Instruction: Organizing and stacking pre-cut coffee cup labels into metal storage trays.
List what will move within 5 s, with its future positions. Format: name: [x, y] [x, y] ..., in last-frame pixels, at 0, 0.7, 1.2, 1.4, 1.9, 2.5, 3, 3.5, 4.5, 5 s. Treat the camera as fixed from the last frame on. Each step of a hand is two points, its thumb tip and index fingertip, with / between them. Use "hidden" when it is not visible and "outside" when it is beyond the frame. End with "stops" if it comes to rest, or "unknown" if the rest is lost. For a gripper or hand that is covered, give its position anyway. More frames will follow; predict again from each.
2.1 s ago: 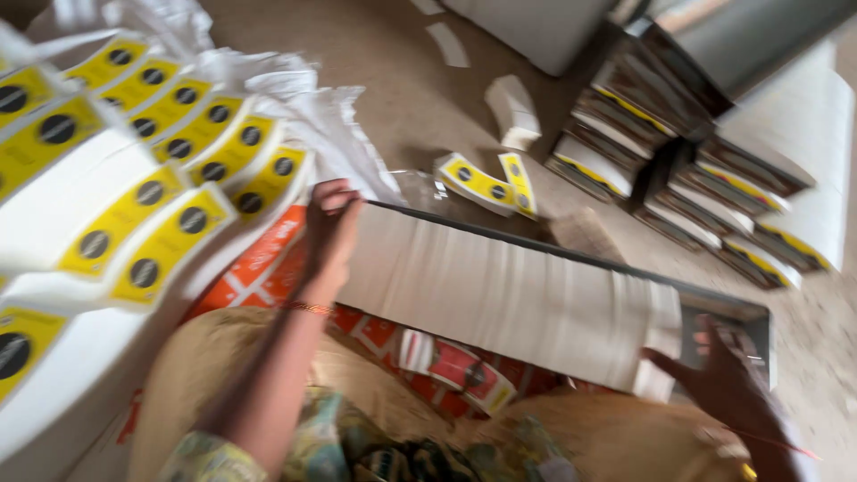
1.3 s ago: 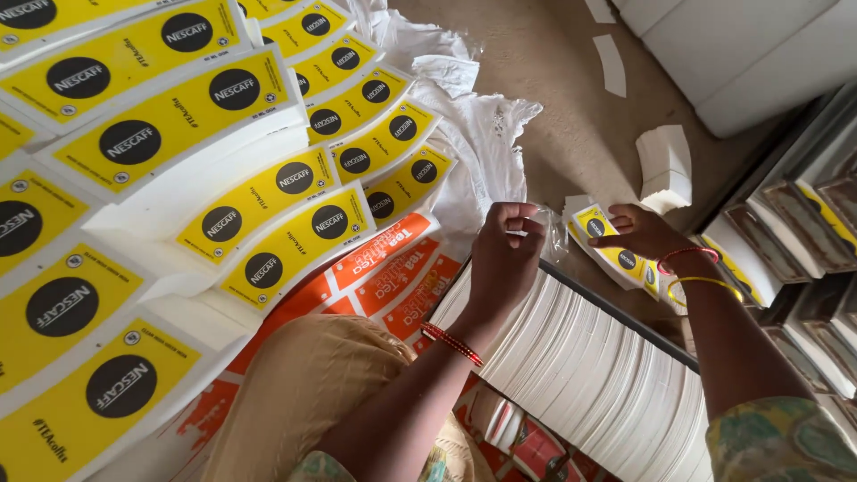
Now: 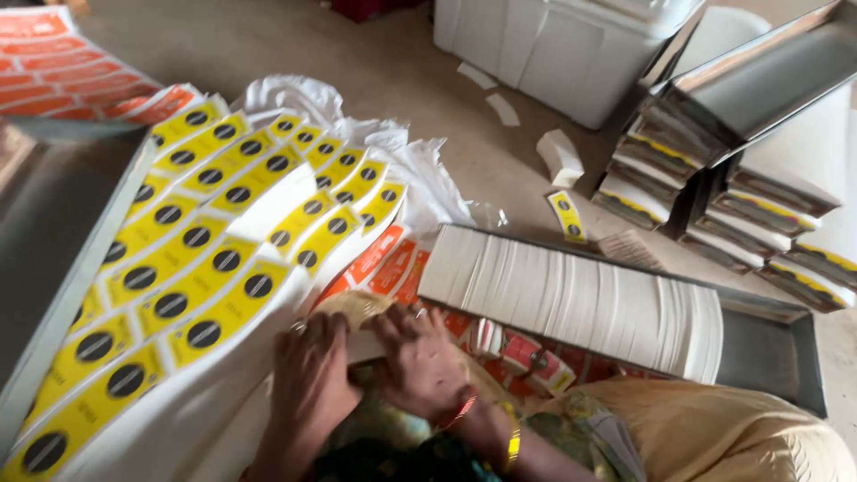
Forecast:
thick stack of yellow cup labels: [364, 345] [344, 348] [367, 356] [366, 329] [348, 344] [352, 340] [338, 349] [360, 347] [358, 355] [422, 274]
left hand: [334, 378]/[338, 334] [347, 373]/[327, 342] [347, 362]/[346, 326] [348, 362]/[345, 316] [354, 356]/[334, 337] [361, 366]/[338, 332] [359, 373]/[340, 335] [339, 359]/[334, 321] [363, 383]/[340, 339] [402, 284]/[377, 277]
right hand: [381, 366]/[375, 323] [356, 387]/[362, 302] [392, 368]/[378, 325] [396, 355]/[388, 300] [390, 362]/[409, 275] [404, 391]/[434, 317] [341, 393]/[327, 311] [390, 362]/[386, 308] [417, 375]/[407, 323] [403, 424]/[410, 364]

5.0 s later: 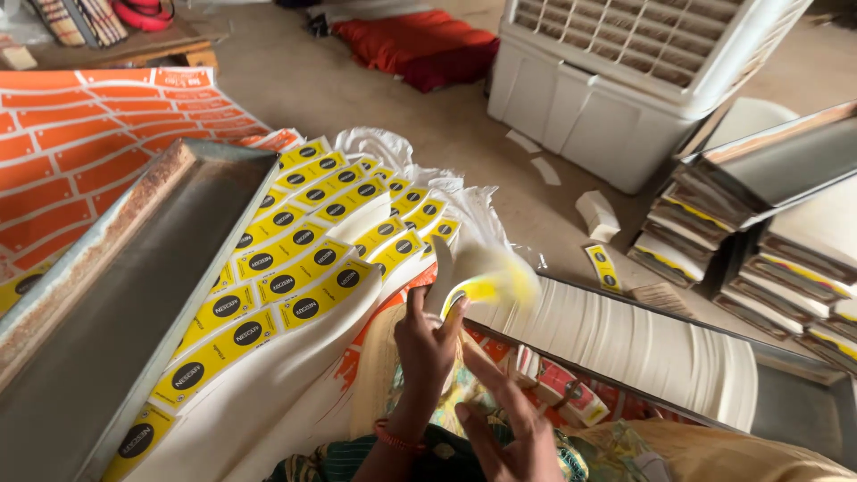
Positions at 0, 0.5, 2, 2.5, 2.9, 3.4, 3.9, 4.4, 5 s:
thick stack of yellow cup labels: [485, 284] [506, 403] [411, 342] [406, 347] [452, 344] [445, 361] [443, 351] [451, 372] [786, 402]
left hand: [464, 298]/[440, 294] [500, 444]/[490, 388] [427, 361]/[417, 326] [431, 356]/[413, 326] [432, 365]/[431, 328] [421, 379]/[425, 338] [425, 373]/[424, 333] [433, 395]/[439, 343] [535, 326]/[540, 305]
right hand: [462, 412]/[472, 355] [520, 436]/[539, 380] [431, 365]/[415, 307] [416, 356]/[408, 287] [461, 368]/[449, 317] [445, 383]/[445, 337] [450, 377]/[457, 334] [461, 388]/[470, 352] [785, 414]/[801, 431]

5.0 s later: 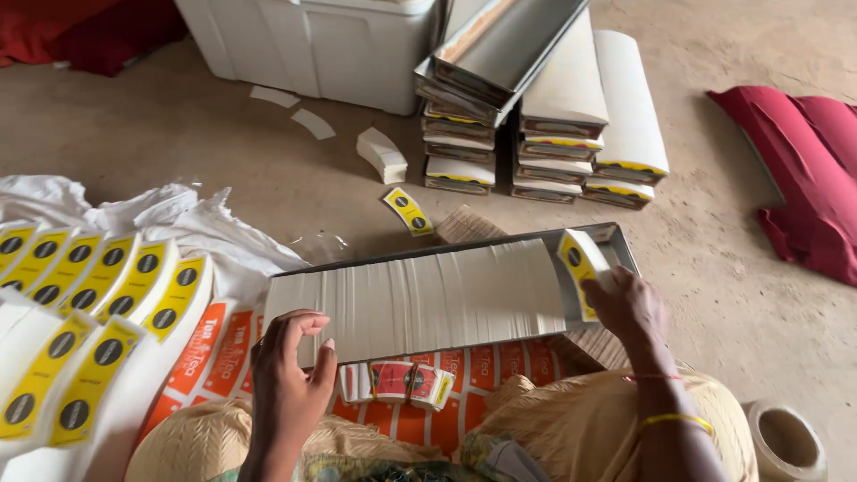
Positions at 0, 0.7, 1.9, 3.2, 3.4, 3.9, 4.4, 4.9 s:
small stack of yellow cup labels: [137, 283] [137, 283] [137, 283] [137, 283] [137, 283] [96, 272] [88, 270] [73, 265]
curved bundle of yellow cup labels: [99, 276] [99, 276] [99, 276] [99, 276] [99, 276] [99, 276] [68, 255] [87, 259]
left hand: [326, 346]/[319, 322] [333, 358]/[328, 344] [336, 351]/[333, 341] [25, 225]/[10, 220] [50, 218]/[43, 218] [48, 219]/[42, 219] [47, 222]/[47, 214] [80, 223]/[110, 213]
right hand: [588, 285]/[604, 291] [566, 245]/[568, 235] [568, 245]/[571, 236] [215, 315]/[222, 296] [193, 261]/[199, 231] [148, 237]/[162, 230] [130, 254]/[137, 236] [115, 254]/[123, 232]

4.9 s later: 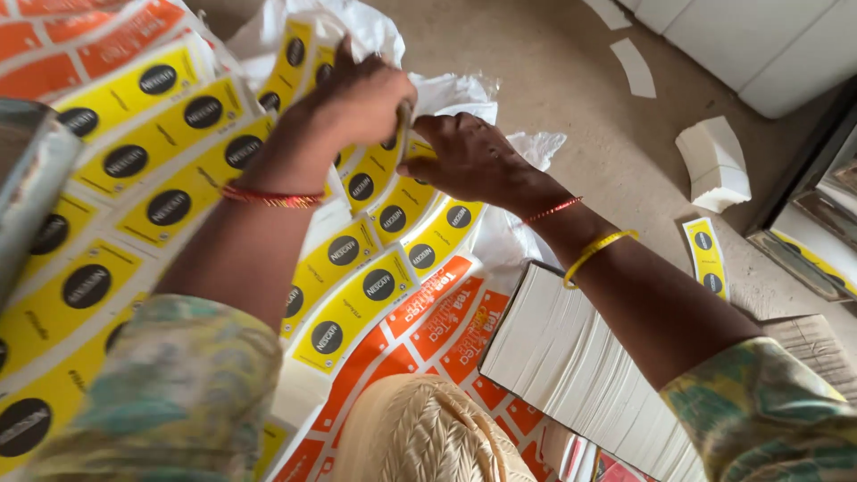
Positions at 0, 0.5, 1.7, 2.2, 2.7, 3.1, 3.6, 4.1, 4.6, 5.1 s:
small stack of yellow cup labels: [407, 197] [406, 193] [394, 195] [408, 189] [393, 198] [627, 85] [654, 389] [582, 379] stops
left hand: [382, 112]/[409, 112] [374, 108]/[405, 108] [435, 120]/[443, 101] [417, 110]/[425, 107] [421, 113]/[423, 123] [411, 113]/[415, 117] [418, 121]/[418, 119] [424, 109]/[427, 113] [421, 108]/[424, 110] [430, 111]/[423, 122]
right hand: [407, 172]/[421, 146] [408, 167]/[426, 145] [411, 168]/[415, 142] [408, 151]/[421, 151] [420, 221]/[423, 191] [558, 228]/[562, 211] [714, 376]/[698, 374] [516, 234]/[520, 211] [433, 165]/[441, 158] [401, 169]/[407, 149]

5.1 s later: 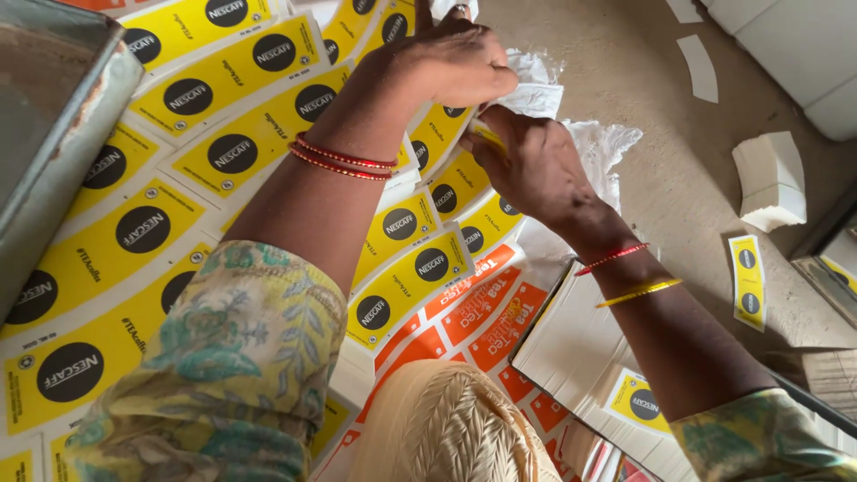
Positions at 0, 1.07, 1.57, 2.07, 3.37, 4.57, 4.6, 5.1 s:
small stack of yellow cup labels: [469, 167] [496, 135] [702, 237] [678, 409] [630, 376] hidden hidden hidden
small stack of yellow cup labels: hidden hidden [452, 184] [452, 184] [480, 199] [678, 391] [680, 390] [626, 378]
curved bundle of yellow cup labels: [438, 131] [446, 123] [433, 124] [420, 125] [413, 121] [406, 117] [407, 118] [413, 114]
left hand: [503, 78]/[488, 89] [485, 59]/[497, 54] unknown
right hand: [465, 139]/[475, 117] [469, 160]/[489, 129] [695, 225]/[737, 248] [677, 375]/[720, 351] [468, 203]/[487, 189] [703, 374]/[742, 375] [699, 374]/[752, 374] [488, 188]/[505, 160]

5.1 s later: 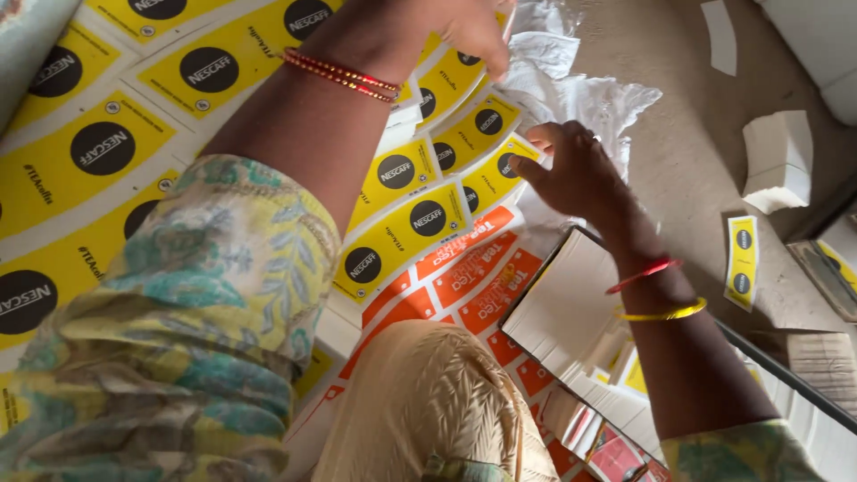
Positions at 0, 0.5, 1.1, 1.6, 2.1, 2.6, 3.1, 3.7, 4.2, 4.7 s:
small stack of yellow cup labels: [490, 182] [498, 175] [500, 220] [855, 315] [709, 372] stops
small stack of yellow cup labels: hidden hidden [489, 180] [489, 180] [489, 180] [489, 180] [482, 166] [509, 226] [706, 224] [686, 229]
curved bundle of yellow cup labels: [449, 80] [453, 85] [445, 89] [455, 91] [435, 72] [435, 75] [433, 74] [442, 85] [428, 82] [435, 74]
left hand: [496, 76]/[488, 33] [495, 81]/[470, 50] [490, 84]/[471, 64] [500, 84]/[490, 48] [475, 71]/[453, 61] [478, 74]/[457, 57] [476, 76]/[460, 64] [492, 84]/[486, 55] [474, 81]/[471, 50] [481, 76]/[473, 39]
right hand: [515, 167]/[534, 140] [517, 154]/[529, 134] [487, 233]/[518, 233] [835, 370]/[833, 364] [726, 335]/[778, 313] [502, 161]/[514, 128] [480, 159]/[478, 133] [526, 250]/[551, 223] [737, 223]/[728, 230] [535, 177]/[531, 155]

